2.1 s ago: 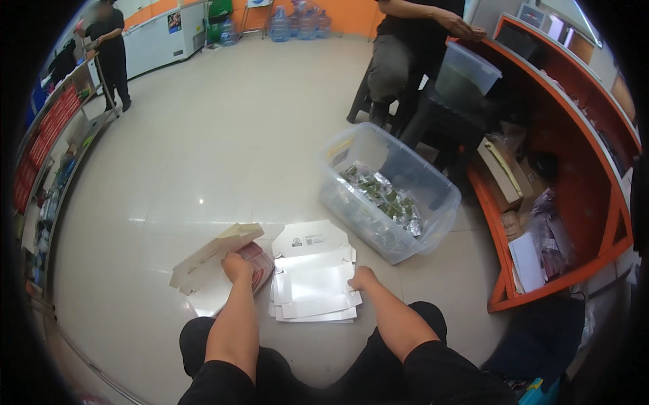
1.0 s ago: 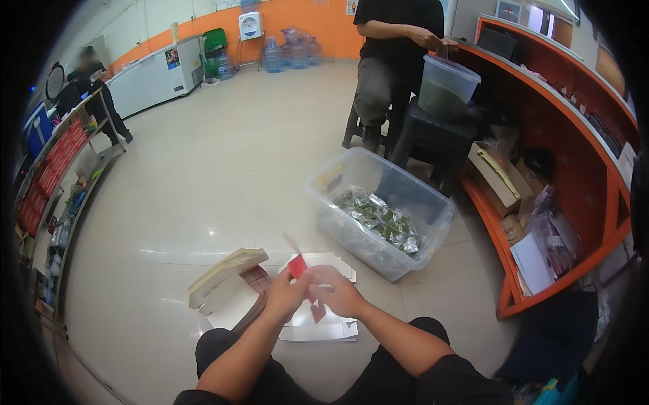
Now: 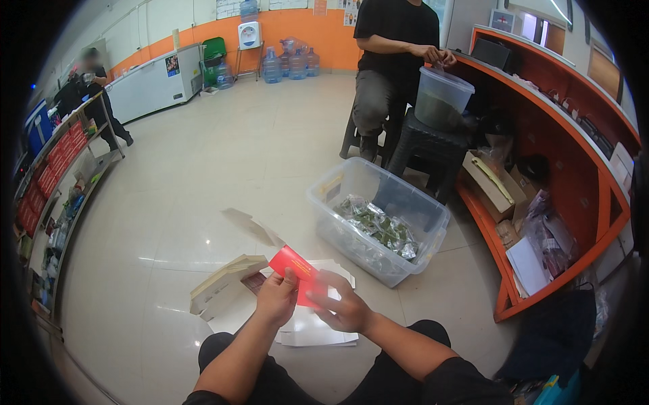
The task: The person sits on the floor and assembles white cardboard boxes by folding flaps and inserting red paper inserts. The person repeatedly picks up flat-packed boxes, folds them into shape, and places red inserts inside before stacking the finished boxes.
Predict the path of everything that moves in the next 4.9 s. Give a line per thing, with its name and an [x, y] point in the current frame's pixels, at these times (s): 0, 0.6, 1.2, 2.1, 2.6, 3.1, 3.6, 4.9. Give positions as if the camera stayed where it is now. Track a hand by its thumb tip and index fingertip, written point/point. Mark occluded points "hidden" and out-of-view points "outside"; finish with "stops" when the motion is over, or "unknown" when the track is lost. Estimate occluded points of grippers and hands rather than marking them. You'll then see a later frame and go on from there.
red and white cardboard box: [284, 261] [272, 254] [282, 258] [305, 296] [301, 293] [307, 287] [313, 297] [305, 287]
left hand: [286, 267]/[301, 267] [281, 264]/[298, 264] [293, 271]/[310, 272] [298, 291]/[299, 280] [292, 283]/[290, 272] [298, 281]/[295, 268] [304, 283]/[302, 274] [304, 296]/[297, 267]
right hand: [316, 310]/[309, 297] [308, 305]/[302, 285] [311, 299]/[307, 278] [316, 285]/[316, 280] [306, 294]/[306, 283] [311, 296]/[309, 286] stops

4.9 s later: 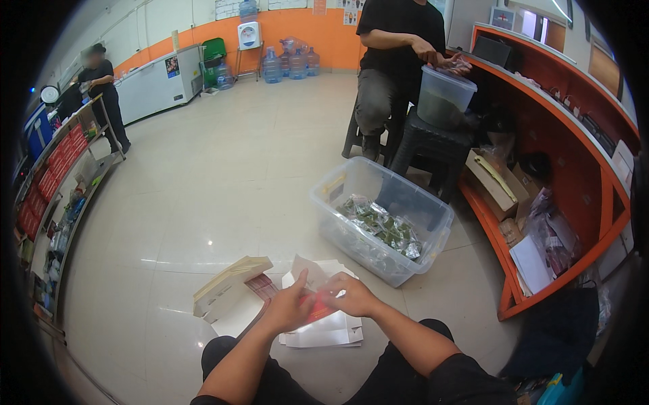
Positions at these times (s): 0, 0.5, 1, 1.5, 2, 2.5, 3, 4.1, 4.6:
red and white cardboard box: [312, 292] [312, 290] [302, 276] [306, 286] [297, 284] [290, 286] [235, 306] [240, 299] [235, 304]
red and white cardboard box: [327, 325] [327, 325] [327, 325] [327, 325] [327, 325] [327, 325] [327, 325] [330, 296] [328, 288]
left hand: [312, 301]/[305, 272] [314, 295]/[311, 282] [314, 296]/[310, 285] [309, 288]/[309, 279] [304, 284]/[304, 276] [314, 298]/[305, 283] [280, 301]/[263, 293] [273, 292]/[268, 286] [314, 278]/[294, 267]
right hand: [322, 302]/[319, 290] [327, 283]/[323, 273] [325, 288]/[324, 267] [314, 322]/[324, 264] [312, 324]/[323, 264] [317, 321]/[323, 263] [326, 318]/[326, 286] [351, 317]/[360, 305] [357, 302]/[359, 301]

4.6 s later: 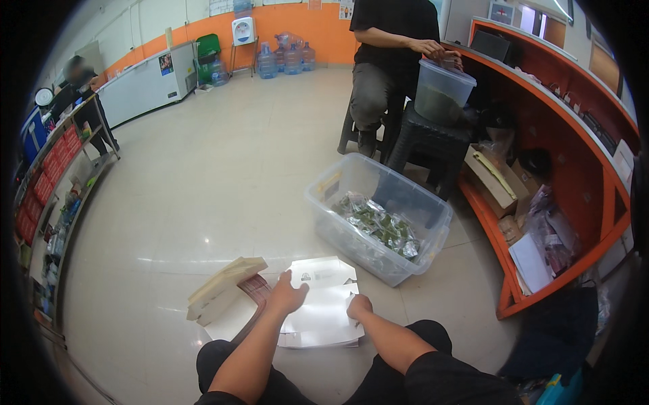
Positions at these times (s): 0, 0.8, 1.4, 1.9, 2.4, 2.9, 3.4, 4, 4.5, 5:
red and white cardboard box: [319, 303] [314, 330] [282, 328] [246, 345] [232, 313] [259, 310] [272, 310] [276, 299] [274, 294] [306, 328]
left hand: [307, 287]/[285, 274] [317, 295]/[320, 299] [277, 274]/[288, 273] [282, 282]/[292, 277] [274, 280]/[296, 276] [289, 286]/[308, 280] [295, 289]/[310, 283] [281, 283]/[294, 279] [296, 287]/[309, 286] [301, 304]/[303, 287]
right hand: [352, 308]/[355, 307] [326, 308]/[328, 295] [313, 338]/[303, 310] [336, 313]/[310, 291] [301, 318]/[296, 299] [312, 311]/[308, 287] [319, 308]/[315, 290] [311, 312]/[307, 295] [313, 306]/[312, 286] [323, 283]/[321, 272]

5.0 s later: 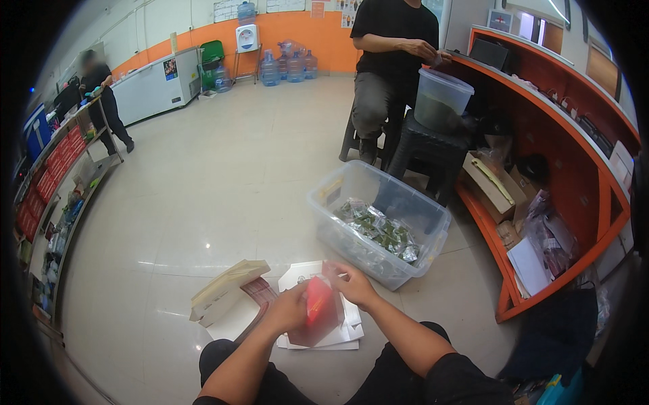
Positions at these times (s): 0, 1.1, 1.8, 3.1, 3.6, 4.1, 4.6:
red and white cardboard box: [315, 306] [321, 287] [265, 300] [235, 296] [229, 309] stops
red and white cardboard box: [337, 320] [337, 320] [337, 320] [318, 299] [320, 292] [295, 268] [286, 269]
left hand: [307, 295]/[309, 280] [311, 316]/[314, 297] [294, 308]/[286, 302] [260, 291]/[254, 294] [315, 269]/[314, 278] [308, 284]/[317, 281] [282, 271]/[295, 268]
right hand: [327, 276]/[325, 267] [323, 293]/[322, 280] [309, 294]/[307, 285] [351, 300]/[353, 298] [338, 284]/[338, 274] [322, 296]/[319, 285] [312, 312]/[304, 299]

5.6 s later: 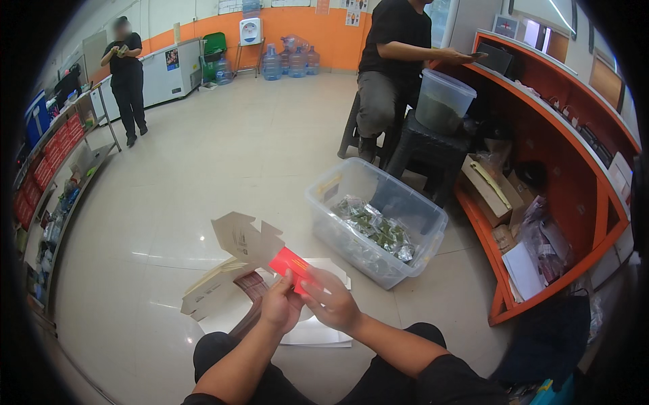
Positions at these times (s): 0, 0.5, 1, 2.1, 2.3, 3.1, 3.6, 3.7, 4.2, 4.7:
red and white cardboard box: [272, 258] [291, 286] [301, 287] [308, 288] [308, 286] [248, 290] [215, 314] [216, 311] [216, 310] [217, 304]
left hand: [285, 270]/[303, 266] [296, 289]/[300, 282] [293, 290]/[283, 272] [301, 306]/[301, 291] [299, 301]/[299, 288] [256, 330]/[253, 316] [225, 333]/[226, 327] [224, 329]/[226, 324] [226, 322]/[228, 321] [257, 312]/[254, 306]
right hand: [305, 298]/[303, 283] [312, 279]/[311, 262] [321, 262]/[324, 262] [311, 287]/[311, 277] [310, 282]/[309, 272] [247, 301]/[251, 294] [207, 294]/[211, 287] [210, 293]/[215, 284] [216, 290]/[225, 278] [266, 323]/[267, 305]

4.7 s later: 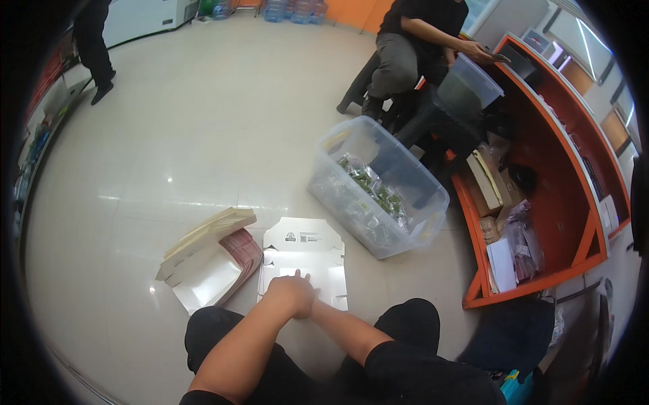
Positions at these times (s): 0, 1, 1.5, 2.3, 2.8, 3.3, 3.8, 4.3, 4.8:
red and white cardboard box: [303, 266] [313, 267] [312, 270] [337, 272] [337, 272] [341, 252] [333, 257] stops
left hand: [306, 310]/[296, 299] [337, 309]/[317, 292] [342, 294]/[317, 276] [351, 295]/[320, 293] [355, 291]/[351, 283] [307, 277]/[302, 274] [361, 258]/[323, 252] [380, 263]/[379, 260] [384, 268]/[382, 265]
right hand: [285, 306]/[284, 281] [318, 303]/[306, 294] [326, 303]/[325, 295] [357, 301]/[355, 300] [352, 313]/[351, 295] [366, 276]/[363, 270] [372, 264]/[366, 266] [388, 285]/[382, 265] [384, 285]/[378, 259]

